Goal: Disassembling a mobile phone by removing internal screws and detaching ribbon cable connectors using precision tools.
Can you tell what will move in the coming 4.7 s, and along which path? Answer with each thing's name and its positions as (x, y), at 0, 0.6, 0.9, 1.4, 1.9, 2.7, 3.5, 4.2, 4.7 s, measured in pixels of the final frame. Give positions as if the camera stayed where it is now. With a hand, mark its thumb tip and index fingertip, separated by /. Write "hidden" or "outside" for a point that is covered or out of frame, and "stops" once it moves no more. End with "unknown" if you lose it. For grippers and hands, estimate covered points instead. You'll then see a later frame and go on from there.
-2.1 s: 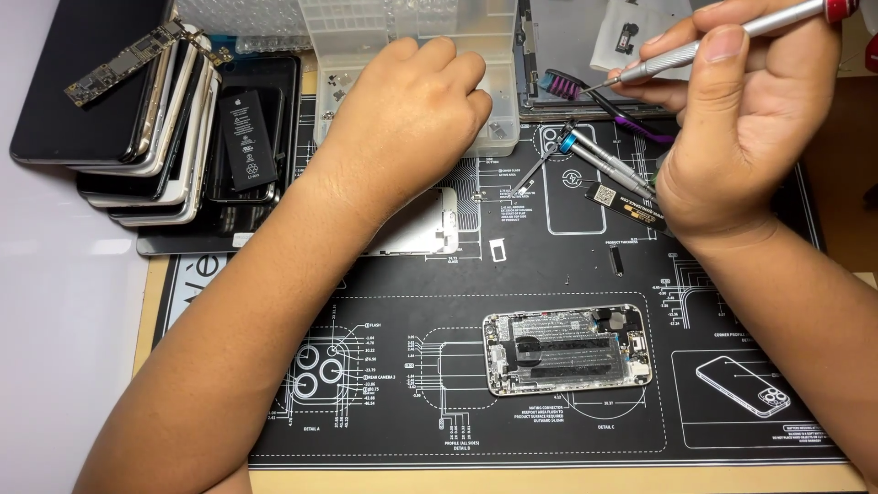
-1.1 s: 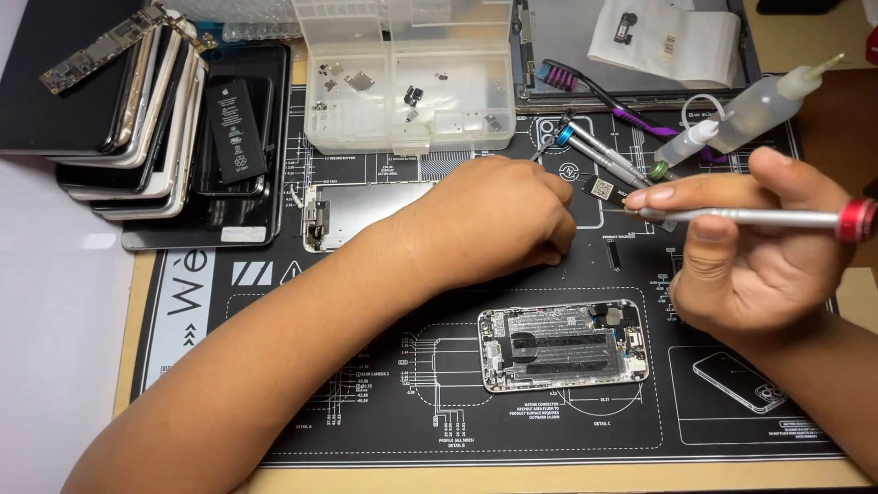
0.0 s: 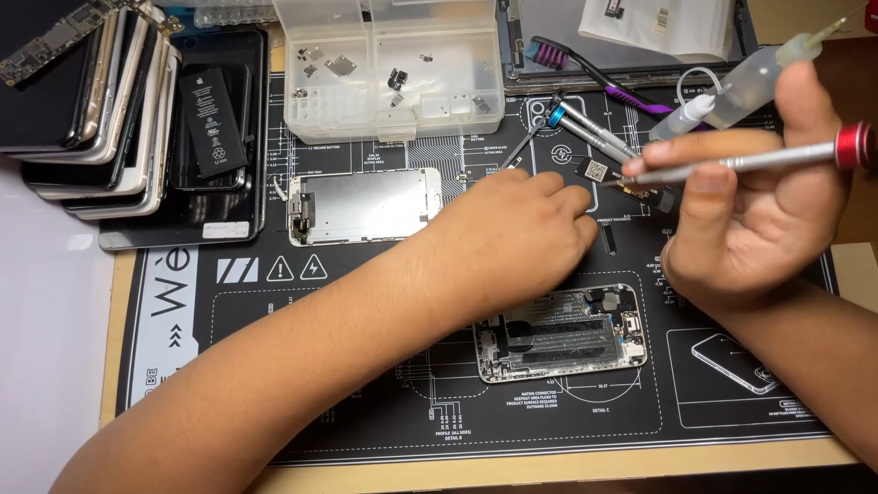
silver precision screwdriver with red cap: (744, 163) (632, 311) (625, 315) (566, 313) (564, 322) (694, 284) (615, 179) (609, 177) (602, 181)
left hand: (568, 243)/(563, 241) (562, 256)/(500, 271) (552, 261)/(497, 279) (501, 269)/(482, 274) (509, 272)/(507, 285) (497, 269)/(509, 278) (501, 267)/(479, 287) (511, 262)/(482, 271) (507, 261)/(483, 270)
right hand: (709, 159)/(799, 72) (567, 270)/(569, 253) (572, 273)/(564, 259) (551, 315)/(553, 296) (552, 311)/(570, 300) (663, 289)/(626, 249) (583, 203)/(657, 113) (579, 199)/(650, 110) (568, 207)/(636, 108)

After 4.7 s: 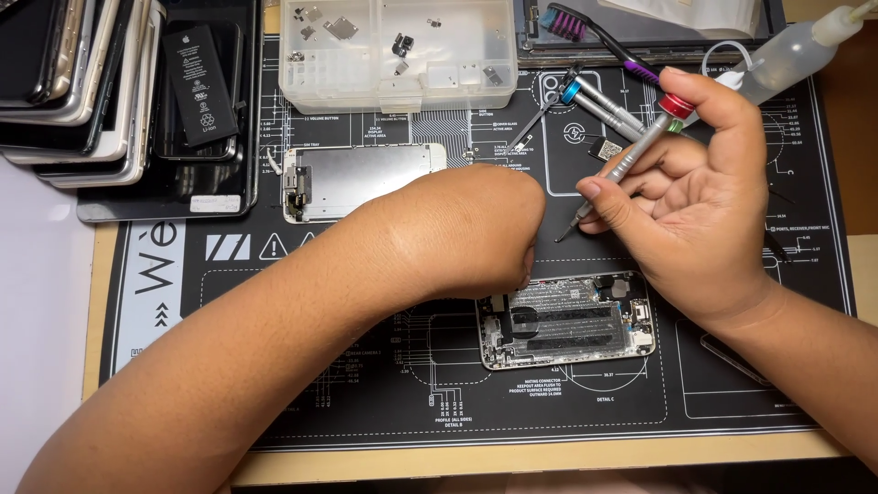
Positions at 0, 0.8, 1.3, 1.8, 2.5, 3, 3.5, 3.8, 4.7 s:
silver precision screwdriver with red cap: (626, 163) (630, 163) (625, 158) (624, 152) (625, 150) (612, 257) (607, 265) (607, 261) (610, 242)
left hand: (518, 247)/(492, 255) (514, 250)/(489, 258) (517, 247)/(491, 256) (516, 249)/(489, 259) (512, 252)/(491, 259) (500, 256)/(487, 263) (501, 258)/(486, 266) (499, 253)/(487, 266) (530, 263)/(522, 265)
right hand: (587, 190)/(669, 84) (582, 184)/(669, 75) (599, 174)/(673, 66) (603, 164)/(667, 61) (603, 162)/(674, 58) (585, 273)/(669, 208) (576, 285)/(650, 218) (578, 282)/(647, 215) (586, 268)/(642, 182)

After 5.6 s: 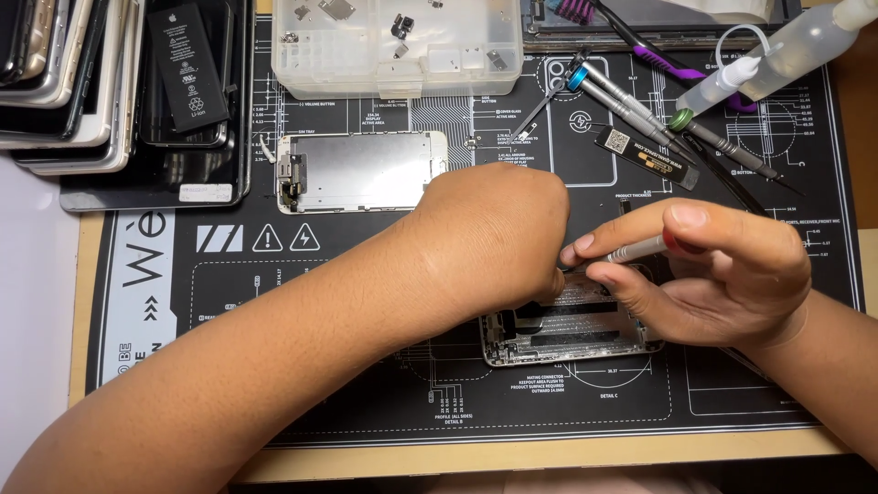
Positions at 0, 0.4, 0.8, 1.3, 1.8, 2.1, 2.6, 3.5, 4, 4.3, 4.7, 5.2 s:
silver precision screwdriver with red cap: (628, 252) (627, 259) (630, 251) (639, 242) (630, 232) (630, 233) (626, 253) (620, 280) (617, 265) (617, 272) (616, 269) (623, 267)
left hand: (548, 279)/(529, 261) (546, 265)/(519, 267) (539, 263)/(520, 259) (521, 257)/(514, 262) (544, 268)/(521, 254) (543, 267)/(530, 254) (548, 271)/(528, 257) (543, 271)/(526, 256) (541, 266)/(521, 262) (548, 275)/(524, 259) (551, 273)/(525, 260) (565, 272)/(552, 277)
right hand: (598, 271)/(686, 204) (596, 281)/(680, 219) (600, 274)/(685, 205) (608, 264)/(701, 177) (604, 259)/(679, 165) (602, 263)/(674, 168) (595, 285)/(671, 216) (600, 286)/(644, 272) (599, 280)/(645, 247) (591, 288)/(640, 256) (585, 288)/(640, 248) (608, 281)/(650, 244)

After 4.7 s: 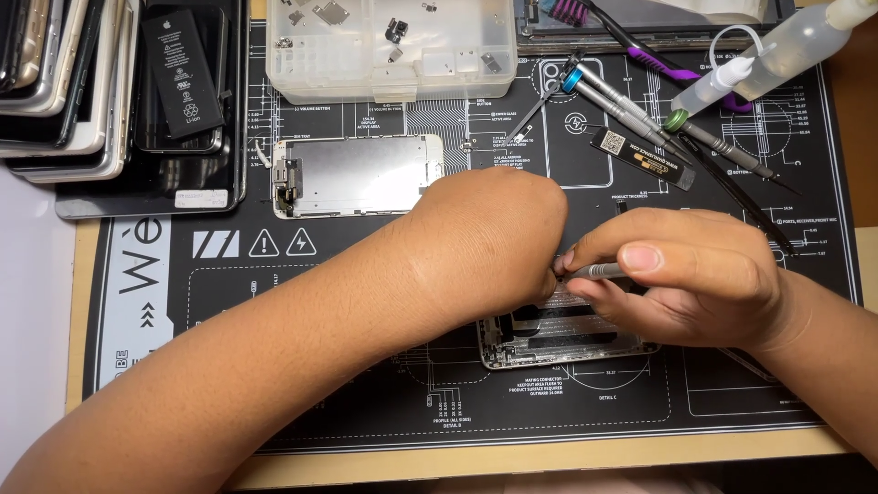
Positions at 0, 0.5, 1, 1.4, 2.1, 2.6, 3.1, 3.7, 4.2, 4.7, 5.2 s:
left hand: (546, 275)/(520, 262) (560, 274)/(548, 278) (559, 379)/(552, 303) (564, 384)/(558, 286) (569, 380)/(558, 285) (569, 376)/(563, 284) (566, 376)/(562, 301) (562, 373)/(568, 300) (566, 373)/(560, 286) (559, 368)/(550, 284) (560, 364)/(545, 283)
right hand: (579, 290)/(631, 250) (602, 283)/(640, 246) (608, 282)/(640, 250) (597, 284)/(638, 257) (593, 281)/(635, 253) (607, 283)/(634, 265) (582, 298)/(617, 270) (582, 294)/(601, 276) (598, 285)/(631, 248) (595, 298)/(634, 258) (600, 289)/(640, 257)

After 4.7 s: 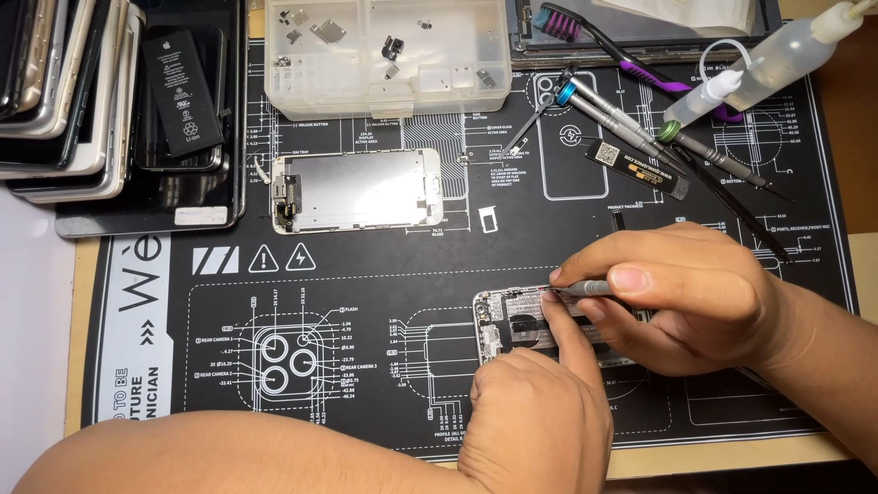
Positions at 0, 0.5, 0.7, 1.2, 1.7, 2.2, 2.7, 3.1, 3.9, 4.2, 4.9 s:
silver precision screwdriver with red cap: (599, 287) (606, 285) (615, 279) (639, 259) (632, 249) (628, 242) (637, 221) (641, 206) (736, 175) (729, 168) (723, 169)
open phone rear housing: (561, 328) (561, 328) (561, 328) (561, 328) (561, 328) (560, 322) (561, 320) (557, 322) (548, 316) stops
left hand: (557, 380)/(546, 296) (558, 376)/(541, 295) (556, 378)/(541, 292) (549, 386)/(551, 294) (554, 386)/(546, 296) (558, 369)/(541, 300) (588, 379)/(569, 323) (594, 378)/(591, 305) (588, 380)/(622, 283) (589, 383)/(620, 283) (583, 370)/(627, 282)
right hand: (589, 312)/(626, 275) (594, 303)/(631, 273) (603, 293)/(651, 248) (623, 275)/(718, 234) (607, 260)/(676, 240) (605, 255)/(660, 220) (619, 233)/(697, 193) (620, 222)/(707, 175) (704, 181)/(868, 123) (696, 177)/(842, 116) (689, 181)/(827, 120)

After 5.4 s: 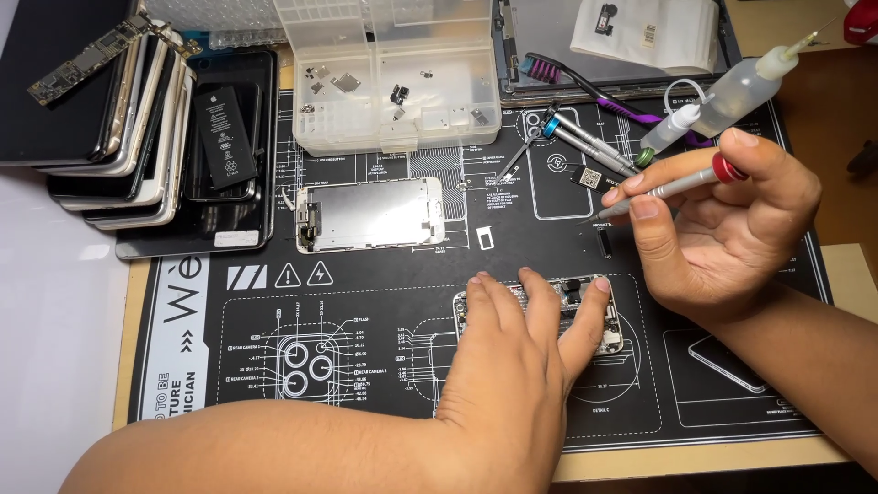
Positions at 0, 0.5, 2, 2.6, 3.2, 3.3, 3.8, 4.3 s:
silver precision screwdriver with red cap: (665, 191) (661, 197) (597, 253) (583, 180) (631, 227) (642, 239) (662, 269) (740, 228)
white phone display assembly with metal backplate: (370, 214) (420, 214) (384, 215) (388, 214) (401, 206) (426, 204) (563, 215) (656, 130)
left hand: (565, 383)/(601, 284) (361, 206)/(381, 226) (323, 198)/(355, 203) (349, 222)/(352, 151) (385, 193)/(409, 176) (411, 187)/(442, 176) (573, 204)/(644, 139) (636, 148)/(668, 13)
right hand: (644, 200)/(732, 150) (638, 204)/(725, 154) (602, 252)/(596, 230) (605, 190)/(589, 172) (597, 208)/(592, 187) (599, 211)/(591, 191) (617, 241)/(612, 237) (715, 177)/(692, 190)

